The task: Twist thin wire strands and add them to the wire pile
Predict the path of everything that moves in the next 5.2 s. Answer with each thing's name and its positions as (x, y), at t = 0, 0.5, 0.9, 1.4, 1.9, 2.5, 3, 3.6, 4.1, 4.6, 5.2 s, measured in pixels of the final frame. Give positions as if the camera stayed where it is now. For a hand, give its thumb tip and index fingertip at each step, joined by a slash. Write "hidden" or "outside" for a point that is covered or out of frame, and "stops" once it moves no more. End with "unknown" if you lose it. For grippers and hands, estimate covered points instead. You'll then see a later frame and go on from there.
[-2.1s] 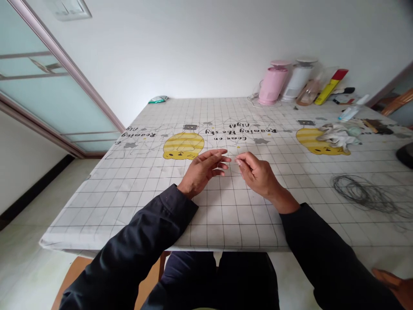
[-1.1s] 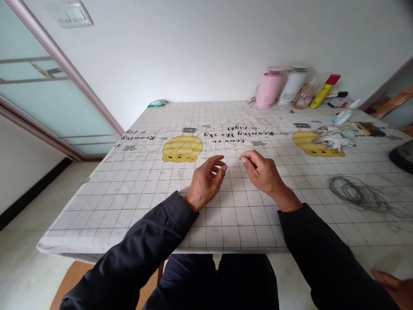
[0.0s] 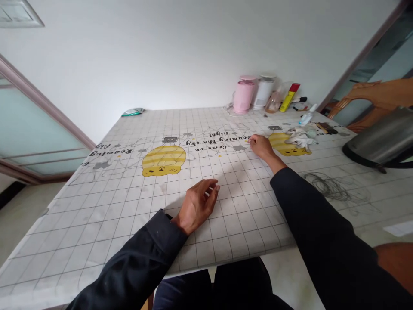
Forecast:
thin wire strand: hidden hidden hidden (360, 176) (357, 165) (290, 152) (207, 164) (208, 163) (208, 165) (210, 173) (208, 170)
left hand: (220, 188)/(220, 185) (219, 188)/(220, 184) (221, 190)/(219, 187) (224, 192)/(221, 190) (222, 191)/(218, 188) (225, 178)/(217, 169) (207, 166)/(208, 167) (201, 163)/(202, 168) (198, 163)/(199, 167) (210, 172)/(209, 174) (203, 174)/(205, 175)
right hand: (251, 141)/(247, 143) (252, 139)/(251, 139) (302, 135)/(303, 140) (355, 170)/(361, 172) (368, 156)/(362, 157) (288, 144)/(293, 148) (210, 161)/(211, 162) (217, 163)/(217, 166) (219, 164)/(217, 164) (211, 172)/(211, 175) (219, 165)/(213, 170)

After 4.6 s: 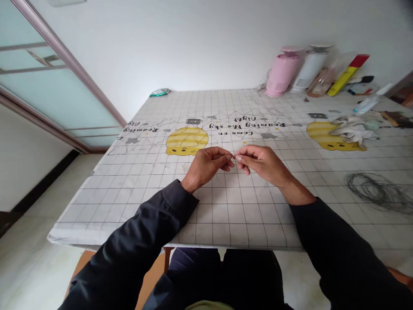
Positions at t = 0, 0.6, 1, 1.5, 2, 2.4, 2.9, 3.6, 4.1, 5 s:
thin wire strand: (234, 157) (233, 153) (230, 157) (229, 160) (228, 157) (229, 159) (231, 159) (231, 155) (241, 152) (239, 150)
left hand: (235, 156)/(233, 159) (227, 157)/(228, 159) (222, 159)/(223, 162) (220, 159)/(221, 162) (224, 158)/(223, 162) (224, 160)/(223, 164) (222, 156)/(220, 159) (217, 146)/(215, 151) (230, 150)/(226, 155) (228, 151)/(224, 138)
right hand: (236, 156)/(234, 159) (246, 149)/(238, 154) (236, 158)/(233, 163) (238, 164)/(243, 175) (241, 164)/(227, 159) (238, 165)/(227, 166) (241, 162)/(235, 164) (240, 160)/(238, 161) (250, 144)/(247, 148) (240, 151)/(240, 161)

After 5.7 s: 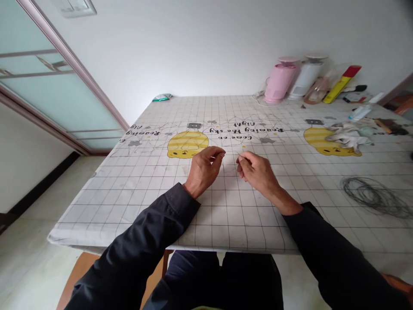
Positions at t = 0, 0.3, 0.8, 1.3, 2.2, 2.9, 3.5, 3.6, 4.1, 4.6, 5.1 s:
thin wire strand: (232, 154) (232, 155) (236, 159) (237, 157) (236, 158) (235, 158) (242, 161) (240, 162) (238, 161) (238, 159) (236, 155)
left hand: (223, 154)/(226, 157) (222, 156)/(229, 155) (228, 163)/(236, 161) (232, 162)/(237, 156) (229, 163)/(234, 159) (225, 161)/(228, 166) (241, 167)/(229, 155) (240, 165)/(228, 155) (235, 165)/(228, 162) (240, 164)/(223, 166) (233, 154)/(231, 160)
right hand: (240, 158)/(238, 165) (239, 160)/(240, 169) (240, 159)/(242, 170) (239, 160)/(240, 169) (240, 157)/(242, 169) (241, 160)/(244, 170) (247, 152)/(246, 158) (245, 153)/(244, 159) (243, 156)/(243, 163) (244, 153)/(244, 161) (245, 154)/(238, 156)

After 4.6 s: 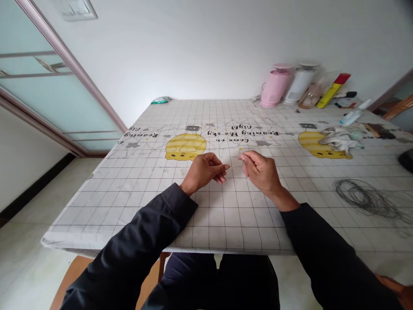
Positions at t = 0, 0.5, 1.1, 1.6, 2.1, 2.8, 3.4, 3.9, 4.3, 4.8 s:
thin wire strand: (235, 161) (233, 157) (275, 141) (283, 140) hidden hidden hidden hidden hidden hidden
left hand: (236, 166)/(220, 168) (229, 157)/(227, 162) (225, 158)/(222, 168) (226, 165)/(223, 173) (227, 168)/(224, 175) (228, 169)/(224, 176) (229, 170)/(225, 176) (229, 172)/(224, 177) stops
right hand: (240, 156)/(240, 163) (241, 156)/(234, 158) (279, 141)/(274, 140) (286, 142)/(281, 140) unknown

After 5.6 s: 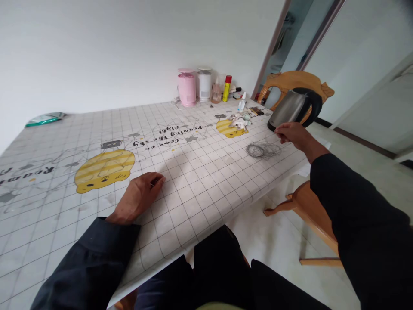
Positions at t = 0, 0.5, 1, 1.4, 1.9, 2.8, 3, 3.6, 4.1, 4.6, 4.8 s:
thin wire strand: (274, 135) (271, 135) (229, 141) (179, 148) (155, 164) (152, 159) (152, 160) (159, 162) (157, 164) stops
left hand: (165, 180)/(165, 183) (165, 180)/(165, 183) (166, 179)/(166, 182) (161, 174)/(160, 156) (139, 158)/(160, 172) (146, 163)/(150, 161) (144, 164)/(150, 162) (151, 173)/(160, 166) (147, 174)/(156, 169) (147, 173)/(157, 172) (154, 175)/(162, 178)
right hand: (275, 132)/(276, 132) (270, 126)/(269, 128) unknown

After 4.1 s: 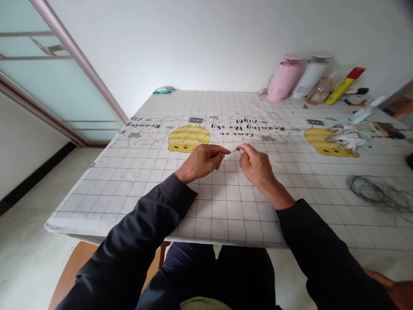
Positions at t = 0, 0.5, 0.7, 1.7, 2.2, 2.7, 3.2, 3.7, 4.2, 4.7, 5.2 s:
thin wire strand: (234, 151) (234, 152) (235, 154) (231, 152) (228, 153) (232, 150) (230, 151) (231, 151) (239, 145) (239, 143) (235, 148)
left hand: (224, 156)/(231, 155) (224, 156)/(231, 158) (229, 161)/(233, 166) (223, 158)/(229, 155) (223, 154)/(226, 155) (228, 146)/(225, 147) (229, 150)/(228, 157) (227, 148)/(222, 158) (220, 137)/(225, 150) (228, 144)/(232, 146) (227, 149)/(231, 152)
right hand: (241, 151)/(234, 153) (240, 151)/(244, 165) (238, 150)/(244, 165) (236, 148)/(233, 158) (232, 151)/(229, 157) (241, 144)/(239, 150) (238, 154)/(228, 152) (238, 155)/(233, 157) (247, 146)/(247, 146) (247, 147)/(248, 148) (245, 147)/(242, 153)

